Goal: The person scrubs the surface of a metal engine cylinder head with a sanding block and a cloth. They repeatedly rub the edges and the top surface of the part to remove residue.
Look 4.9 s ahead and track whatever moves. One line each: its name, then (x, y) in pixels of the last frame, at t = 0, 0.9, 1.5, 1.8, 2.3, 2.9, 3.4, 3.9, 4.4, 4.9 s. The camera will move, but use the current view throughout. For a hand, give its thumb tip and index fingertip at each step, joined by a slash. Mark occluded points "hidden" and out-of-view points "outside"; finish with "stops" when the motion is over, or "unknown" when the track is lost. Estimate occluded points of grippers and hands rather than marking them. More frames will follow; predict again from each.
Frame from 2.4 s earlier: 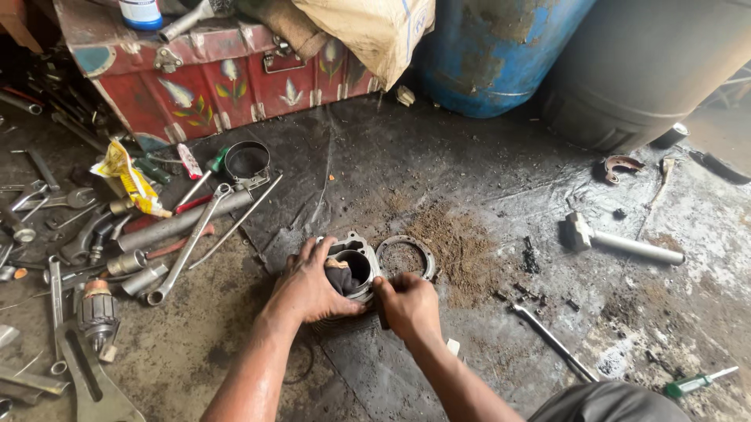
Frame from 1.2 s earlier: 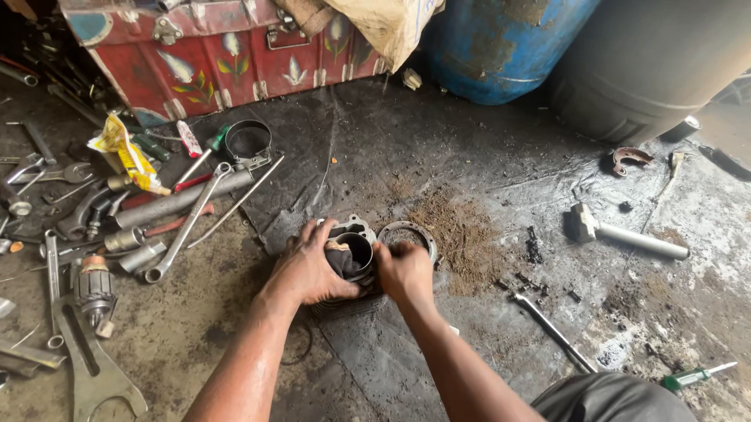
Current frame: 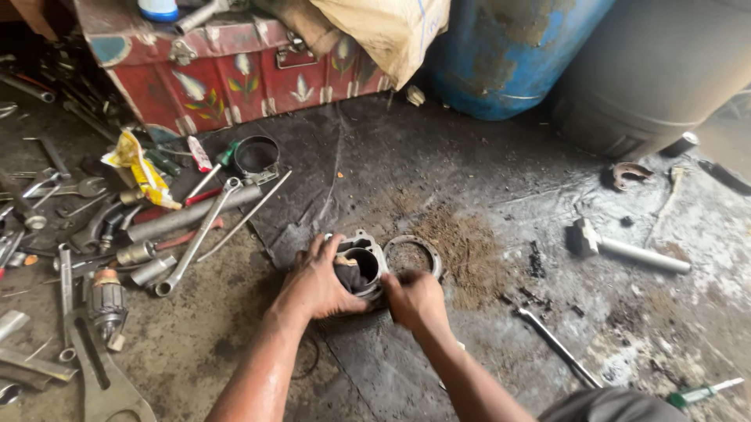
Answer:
reddish-brown sanding block: (388, 307) (387, 303) (386, 301) (386, 307) hidden hidden (411, 262) (389, 284) stops
right hand: (385, 276)/(397, 281) (384, 249)/(392, 260) (389, 267)/(396, 279) (392, 272)/(403, 277) (392, 252)/(399, 259) (390, 255)/(398, 262) (410, 248)/(409, 255) (393, 275)/(389, 273) (388, 263)/(389, 262) (391, 266)/(390, 265)

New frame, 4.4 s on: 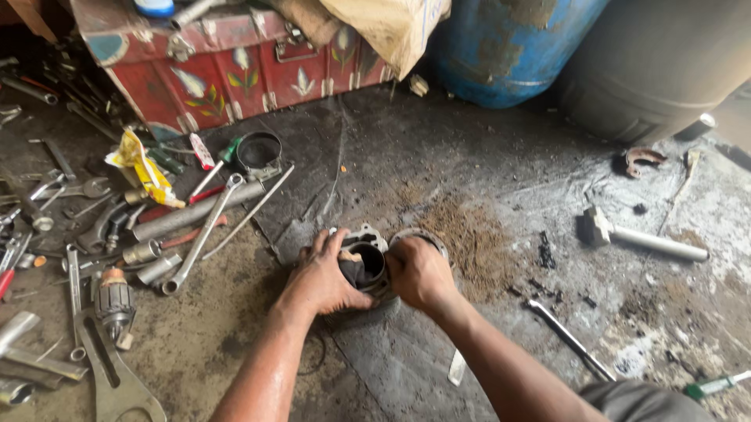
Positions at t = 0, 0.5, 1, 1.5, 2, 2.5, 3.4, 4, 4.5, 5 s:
metal engine cylinder head: (365, 265) (366, 266) (365, 266) (365, 267) (367, 265) (368, 267) (365, 266) (363, 265) (371, 284) (363, 280)
reddish-brown sanding block: (393, 279) (394, 280) (394, 280) (390, 282) (386, 283) (382, 285) (383, 285) (380, 284) (421, 305) (406, 267)
left hand: (370, 310)/(341, 226) (369, 308)/(343, 225) (369, 313)/(343, 229) (370, 310)/(341, 228) (370, 309)/(341, 228) (367, 318)/(342, 226) (365, 315)/(339, 227) (364, 315)/(338, 226) (384, 310)/(329, 237) (347, 273)/(334, 252)
right hand: (391, 257)/(392, 256) (394, 260)/(394, 259) (391, 265)/(396, 265) (395, 261)/(396, 257) (389, 283)/(388, 280) (398, 274)/(382, 283) (397, 283)/(382, 281) (403, 281)/(380, 280) (416, 283)/(414, 284) (394, 263)/(403, 267)

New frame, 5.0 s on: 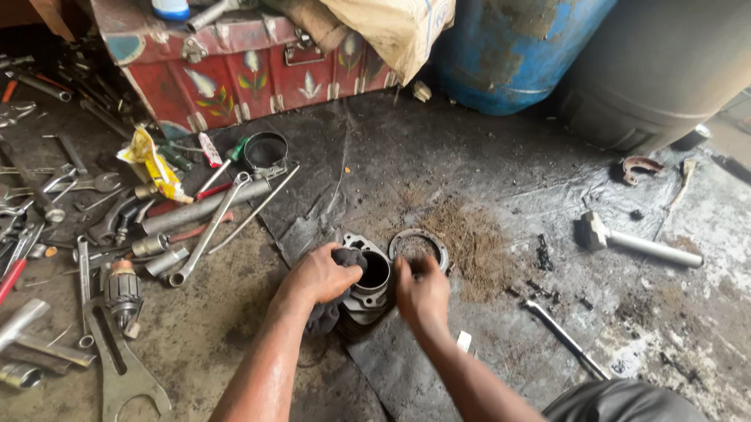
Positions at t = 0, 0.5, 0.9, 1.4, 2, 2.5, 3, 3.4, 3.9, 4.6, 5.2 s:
metal engine cylinder head: (368, 279) (369, 284) (368, 282) (376, 282) (370, 279) (370, 280) (364, 302) (372, 277) (372, 293) (366, 282) (386, 268)
reddish-brown sanding block: (411, 267) (406, 260) (412, 273) (358, 347) (410, 287) (397, 304) (393, 349) stops
black and tan cloth: (344, 267) (348, 264) (347, 263) (351, 260) (351, 257) (347, 257) (407, 266) (386, 245) (378, 266) (395, 282) (356, 255)
left hand: (353, 272)/(340, 251) (355, 275)/(343, 246) (358, 273)/(349, 254) (357, 272)/(345, 249) (359, 268)/(350, 252) (356, 266)/(345, 247) (402, 250)/(396, 259) (382, 298)/(343, 242) (382, 303)/(341, 238) (332, 292)/(343, 244) (379, 264)/(364, 256)
right hand: (399, 263)/(408, 267) (391, 254)/(397, 251) (399, 265)/(407, 268) (361, 324)/(366, 331) (399, 276)/(402, 278) (384, 291)/(388, 297) (408, 264)/(403, 236) (392, 243)/(387, 230) (403, 266)/(373, 232) (398, 308)/(383, 281) (436, 288)/(359, 303)

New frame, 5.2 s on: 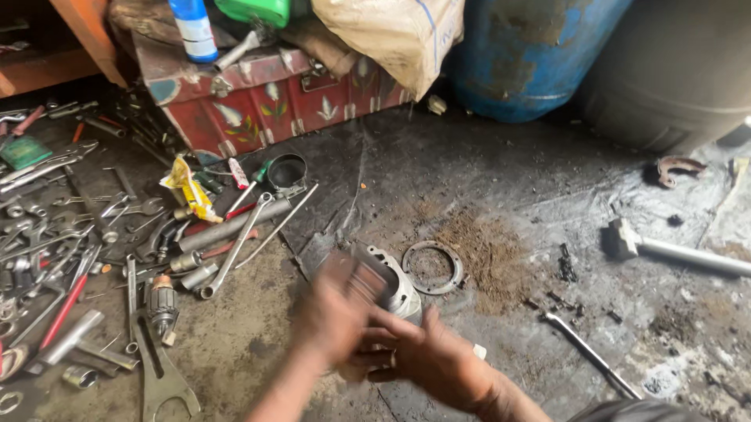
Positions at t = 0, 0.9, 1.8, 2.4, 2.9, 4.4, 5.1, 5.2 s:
metal engine cylinder head: (385, 287) (385, 294) (375, 299) (378, 303) (383, 310) (365, 316) (372, 322) (373, 322)
reddish-brown sanding block: (396, 369) (396, 369) (396, 369) (396, 369) (396, 369) hidden (414, 360) (413, 381)
black and tan cloth: (358, 275) hidden (313, 285) (431, 358) outside (434, 417) outside outside
left hand: (376, 284)/(365, 277) (384, 258)/(385, 245) (313, 303)/(300, 299) outside/(444, 386) (356, 334)/(395, 271) outside/(413, 417) (376, 305)/(364, 304) (377, 312)/(365, 308)
right hand: (420, 306)/(353, 321) (383, 365)/(369, 302) (381, 350)/(388, 285) (448, 335)/(420, 319) (438, 399)/(446, 386) outside (418, 333)/(429, 348) (446, 337)/(470, 358)

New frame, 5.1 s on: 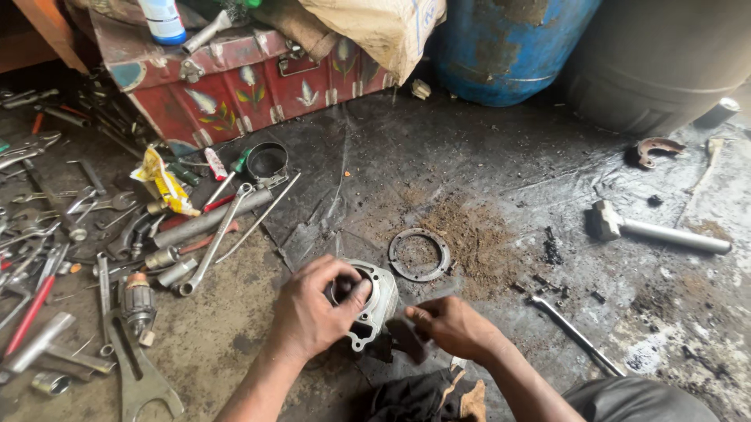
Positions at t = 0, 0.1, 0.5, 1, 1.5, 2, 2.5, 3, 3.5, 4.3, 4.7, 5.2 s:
reddish-brown sanding block: (408, 338) (408, 360) stops
flat metal scraper blade: (459, 362) (459, 362) (454, 328) (390, 277) (392, 280) (388, 293) (407, 294) (407, 281) (401, 286) (397, 287) (395, 284) (404, 292)
left hand: (368, 285)/(356, 284) (370, 291)/(357, 288) (365, 281)/(347, 264) (378, 326)/(357, 259) (382, 324)/(359, 260) (386, 325)/(362, 261) (381, 325)/(362, 264) (381, 324)/(362, 260) (380, 326)/(363, 263) (381, 323)/(361, 260) (381, 327)/(361, 260) (378, 335)/(362, 257)
right hand: (411, 311)/(423, 325) (440, 314)/(464, 334) (466, 327)/(481, 338) (401, 280)/(396, 264) (401, 287)/(399, 274) (401, 293)/(397, 284) (405, 291)/(400, 282) (408, 282)/(404, 274) (401, 289)/(396, 283) (400, 293)/(395, 286) (401, 293)/(398, 289) (402, 296)/(402, 291)

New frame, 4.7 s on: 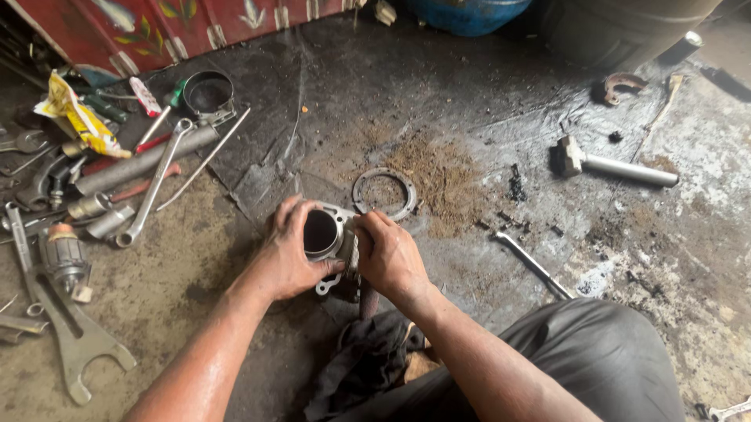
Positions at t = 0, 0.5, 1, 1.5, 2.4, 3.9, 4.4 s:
reddish-brown sanding block: (368, 302) (368, 302) (368, 302) (368, 302) (389, 251) (355, 221) (350, 209)
flat metal scraper blade: (353, 226) (363, 236) (362, 240) (373, 278) hidden hidden (398, 262)
left hand: (341, 273)/(317, 205) (337, 281)/(318, 201) (329, 305)/(312, 191) (328, 305)/(316, 193) (340, 300)/(316, 198) (330, 298)/(307, 195) (328, 301)/(305, 200)
right hand: (360, 238)/(357, 234) (361, 241)/(362, 236) (363, 251)/(359, 246) (365, 270)/(365, 274) (379, 250)/(387, 236) (345, 205)/(351, 211) (341, 203)/(348, 207)

